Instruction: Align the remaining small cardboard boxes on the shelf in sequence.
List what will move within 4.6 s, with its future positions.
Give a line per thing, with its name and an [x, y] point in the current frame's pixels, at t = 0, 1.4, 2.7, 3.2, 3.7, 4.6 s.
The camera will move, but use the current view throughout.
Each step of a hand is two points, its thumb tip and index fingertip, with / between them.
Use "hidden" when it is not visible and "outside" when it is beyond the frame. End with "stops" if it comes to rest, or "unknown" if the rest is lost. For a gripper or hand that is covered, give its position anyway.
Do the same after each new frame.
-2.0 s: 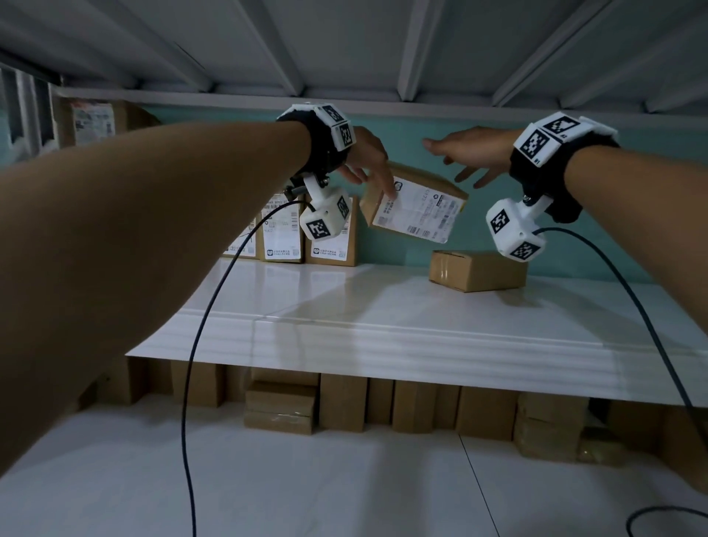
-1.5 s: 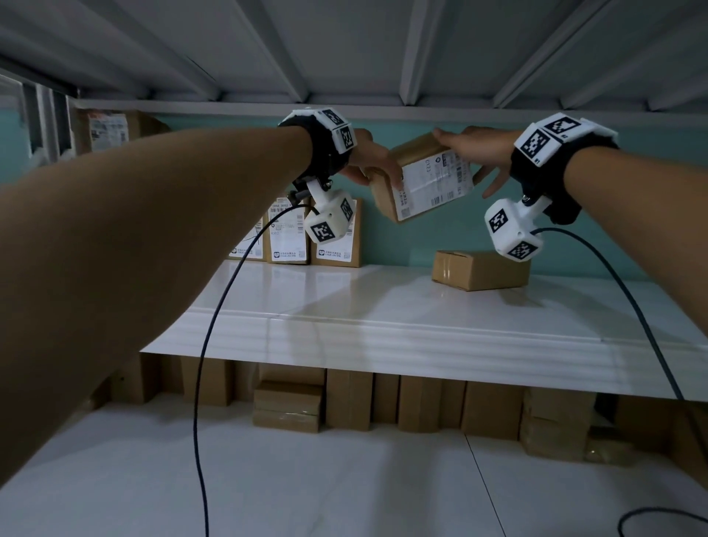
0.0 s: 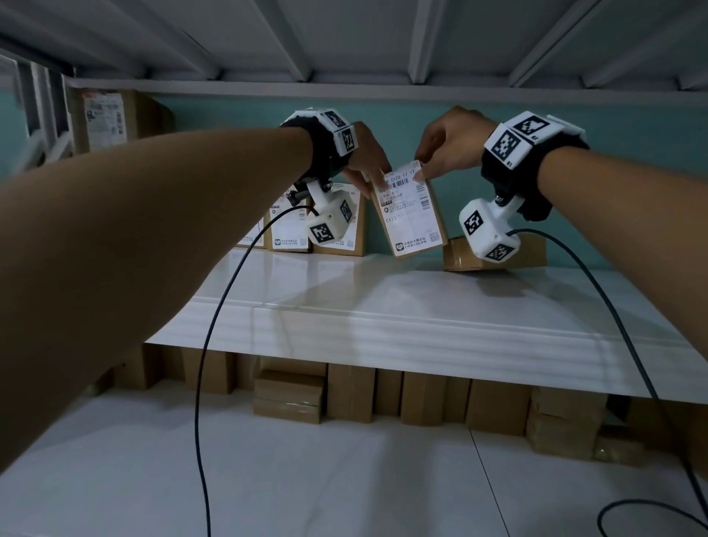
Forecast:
small cardboard box with white shipping label: [408, 210] [388, 228] [382, 226] [382, 225] [383, 226] hidden
left hand: [389, 187]/[388, 179] [387, 199]/[385, 187] [382, 198]/[380, 187] [381, 197]/[378, 185] [374, 199]/[373, 183] [505, 253]/[479, 228]
right hand: [414, 177]/[417, 162] [403, 212]/[409, 198] [399, 208]/[404, 198] [398, 212]/[404, 199] [395, 211]/[400, 199] [519, 213]/[512, 214]

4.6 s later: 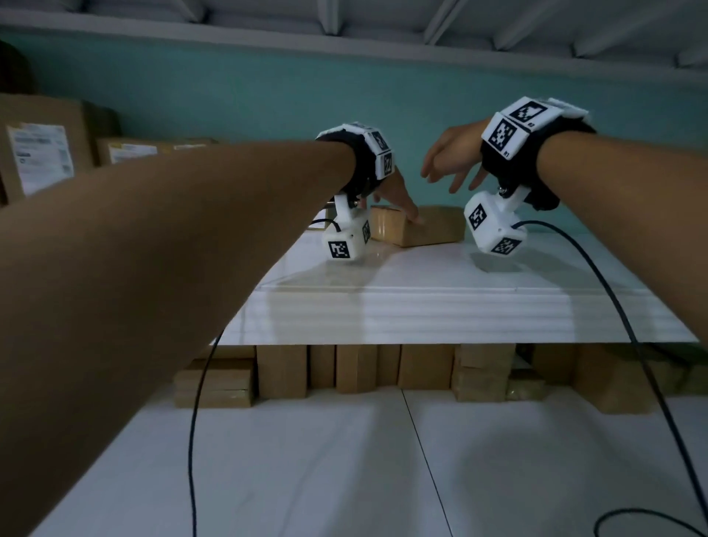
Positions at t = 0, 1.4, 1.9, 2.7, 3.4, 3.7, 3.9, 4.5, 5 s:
small taped cardboard box with densely printed label: [417, 226] [367, 193] [364, 193] [358, 193] stops
left hand: [420, 216]/[398, 192] [357, 146]/[360, 141] [363, 148]/[364, 130] [352, 159]/[353, 142] [348, 164]/[348, 149] [347, 164]/[348, 147] [346, 164]/[346, 149] [300, 156]/[299, 133] [310, 176]/[293, 158]
right hand: [432, 174]/[428, 176] [373, 176]/[383, 141] [367, 192]/[381, 151] [361, 191]/[376, 157] [358, 191]/[372, 157] [358, 191]/[374, 161] [358, 189]/[374, 159] [325, 171]/[345, 149] [327, 181]/[343, 157]

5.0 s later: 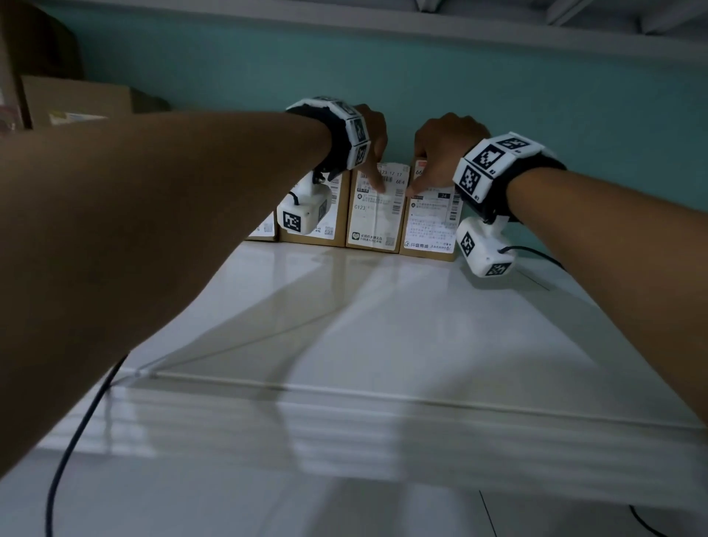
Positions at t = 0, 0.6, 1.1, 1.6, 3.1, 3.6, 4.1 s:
small cardboard box with white shipping label: [377, 208] [376, 207] [374, 207] [367, 228] stops
small taped cardboard box with densely printed label: [433, 213] [423, 224] [423, 224] [423, 224] [423, 224] hidden hidden
left hand: [387, 190]/[365, 165] [338, 169]/[340, 118] [330, 184]/[307, 157] [290, 170]/[294, 110] [200, 173]/[201, 144] [168, 137]/[180, 74] [113, 153]/[118, 84]
right hand: [406, 197]/[427, 167] [382, 181]/[395, 139] [363, 194]/[384, 167] [328, 189]/[356, 146] [216, 180]/[244, 147] [196, 172]/[226, 128] [167, 167]/[186, 141]

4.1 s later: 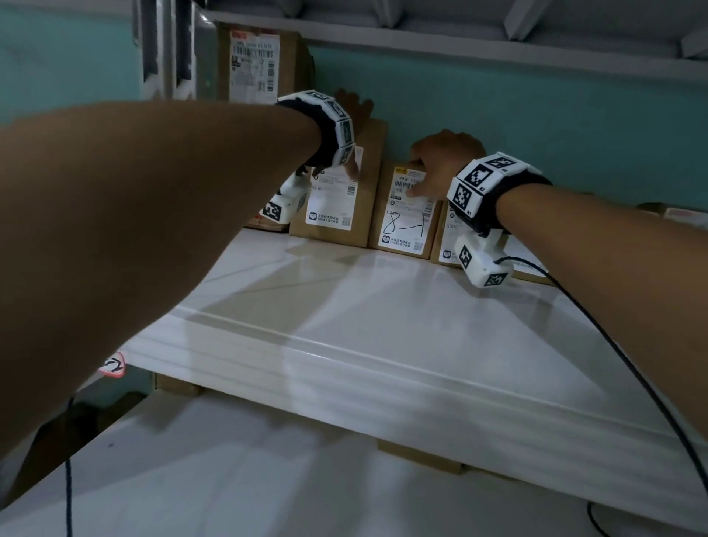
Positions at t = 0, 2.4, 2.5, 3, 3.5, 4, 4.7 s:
left hand: [348, 177]/[357, 116] [256, 121]/[246, 79] [296, 123]/[290, 100] [431, 204]/[437, 160] [425, 193]/[441, 157] [512, 207]/[518, 178] [557, 216]/[571, 153]
right hand: [407, 195]/[422, 172] [324, 161]/[346, 84] [342, 152]/[370, 86] [465, 220]/[481, 180] [460, 233]/[478, 181] [551, 232]/[557, 193] [628, 233]/[634, 173]

